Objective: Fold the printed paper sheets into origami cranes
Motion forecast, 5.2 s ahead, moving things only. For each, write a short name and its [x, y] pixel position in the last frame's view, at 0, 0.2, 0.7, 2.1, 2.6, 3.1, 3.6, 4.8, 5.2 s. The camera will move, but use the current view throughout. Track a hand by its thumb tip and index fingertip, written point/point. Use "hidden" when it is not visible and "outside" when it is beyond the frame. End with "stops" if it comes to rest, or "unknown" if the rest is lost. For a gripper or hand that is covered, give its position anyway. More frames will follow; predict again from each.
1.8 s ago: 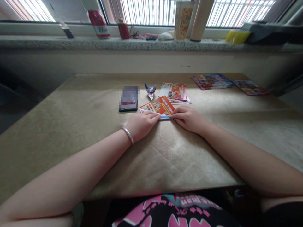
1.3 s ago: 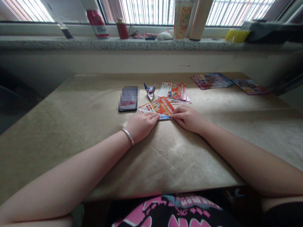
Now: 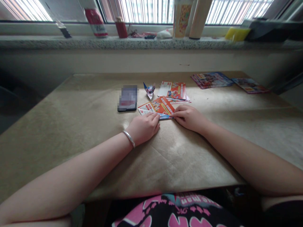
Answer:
left hand: [159, 124]/[160, 117] [159, 124]/[160, 117] [164, 128]/[165, 117] [166, 128]/[169, 118] [166, 129]/[169, 118] [166, 128]/[169, 118] [166, 129]/[169, 117] [158, 123]/[158, 124] [156, 124]/[159, 119]
right hand: [174, 117]/[169, 118] [174, 117]/[170, 118] [175, 118]/[172, 118] [181, 117]/[176, 120] [186, 118]/[180, 120] [189, 116]/[185, 119] [178, 121]/[173, 121] [174, 119]/[176, 122] [176, 120]/[178, 123]

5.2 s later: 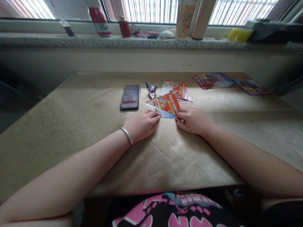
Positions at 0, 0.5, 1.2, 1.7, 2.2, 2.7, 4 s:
left hand: [158, 123]/[161, 119] [156, 120]/[158, 118] [152, 116]/[150, 112] [159, 119]/[164, 108] [163, 120]/[160, 119] [167, 121]/[164, 121] [155, 109]/[154, 111]
right hand: [178, 120]/[179, 122] [176, 118]/[180, 122] [177, 119]/[181, 120] [176, 119]/[180, 121] [172, 120]/[171, 120] [171, 121]/[170, 122] [187, 113]/[185, 113]

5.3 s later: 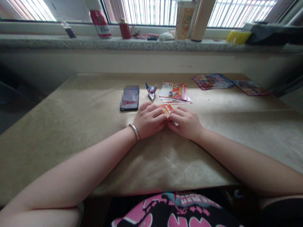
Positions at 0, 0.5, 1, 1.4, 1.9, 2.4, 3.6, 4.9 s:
orange and blue printed paper sheet: [168, 111] [168, 112] [168, 111] [168, 111] [169, 111] [168, 114] [166, 123] [166, 118]
left hand: [165, 119]/[165, 120] [160, 117]/[159, 118] [154, 114]/[153, 115] [152, 113]/[152, 115] [148, 110]/[149, 111] [157, 119]/[160, 118] [159, 124]/[159, 109] [156, 124]/[162, 116]
right hand: [169, 122]/[168, 122] [173, 122]/[173, 123] [177, 121]/[178, 122] [178, 120]/[180, 121] [180, 120]/[183, 120] [176, 122]/[178, 124] [174, 124]/[168, 122] [175, 126]/[169, 123]

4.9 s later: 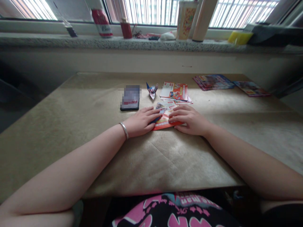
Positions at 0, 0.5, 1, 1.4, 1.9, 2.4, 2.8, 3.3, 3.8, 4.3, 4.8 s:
orange and blue printed paper sheet: [166, 118] [171, 116] [174, 117] [175, 116] [176, 116] [179, 115] [176, 116] stops
left hand: [156, 124]/[162, 115] [161, 126]/[166, 119] [160, 122]/[161, 122] [159, 123]/[165, 121] [161, 123]/[166, 120] [161, 128]/[168, 119] [163, 129]/[170, 120] [164, 130]/[171, 120] [164, 129]/[169, 120] [163, 128]/[170, 121] [161, 125]/[165, 122]
right hand: [175, 127]/[169, 123] [175, 126]/[173, 127] [177, 122]/[177, 126] [178, 117]/[175, 118] [177, 115]/[177, 117] [182, 115]/[183, 117] [176, 118]/[179, 117] stops

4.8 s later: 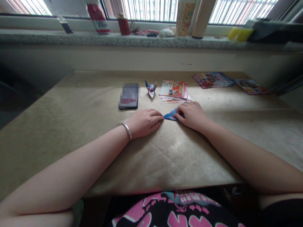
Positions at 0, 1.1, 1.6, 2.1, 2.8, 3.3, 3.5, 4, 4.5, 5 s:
left hand: [161, 123]/[164, 120] [161, 122]/[165, 122] [161, 123]/[166, 120] [164, 123]/[166, 120] [163, 124]/[166, 121] [161, 122]/[165, 122] [161, 123]/[165, 121] [158, 122]/[160, 121] [157, 119]/[161, 115] [160, 124]/[162, 120]
right hand: [175, 115]/[179, 115] [170, 118]/[173, 120] [170, 116]/[174, 117] [171, 115]/[174, 117] [171, 115]/[174, 116] [171, 115]/[174, 116] [171, 115]/[174, 116] [171, 115]/[174, 117] [170, 115]/[173, 116] [171, 113]/[171, 114]

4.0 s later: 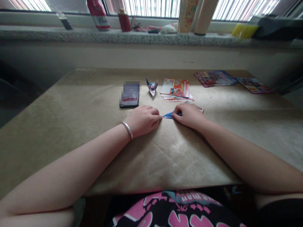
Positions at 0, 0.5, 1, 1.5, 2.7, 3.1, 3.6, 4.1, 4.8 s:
orange and blue printed paper sheet: [170, 115] [171, 115] [171, 111] [172, 111] [172, 108] [172, 108] [172, 109] [173, 108] [175, 108]
left hand: [160, 121]/[161, 120] [158, 118]/[163, 114] [161, 122]/[163, 119] [161, 122]/[160, 120] [162, 122]/[162, 120] [161, 121]/[158, 121] [159, 121]/[162, 120] [159, 121]/[160, 119] [156, 121]/[158, 121]
right hand: [173, 114]/[175, 116] [172, 114]/[175, 115] [172, 112]/[173, 112] [177, 111]/[174, 110] [172, 118]/[166, 119] [170, 119]/[164, 119] [178, 119]/[172, 121] [178, 116]/[174, 118] [191, 116]/[187, 117]

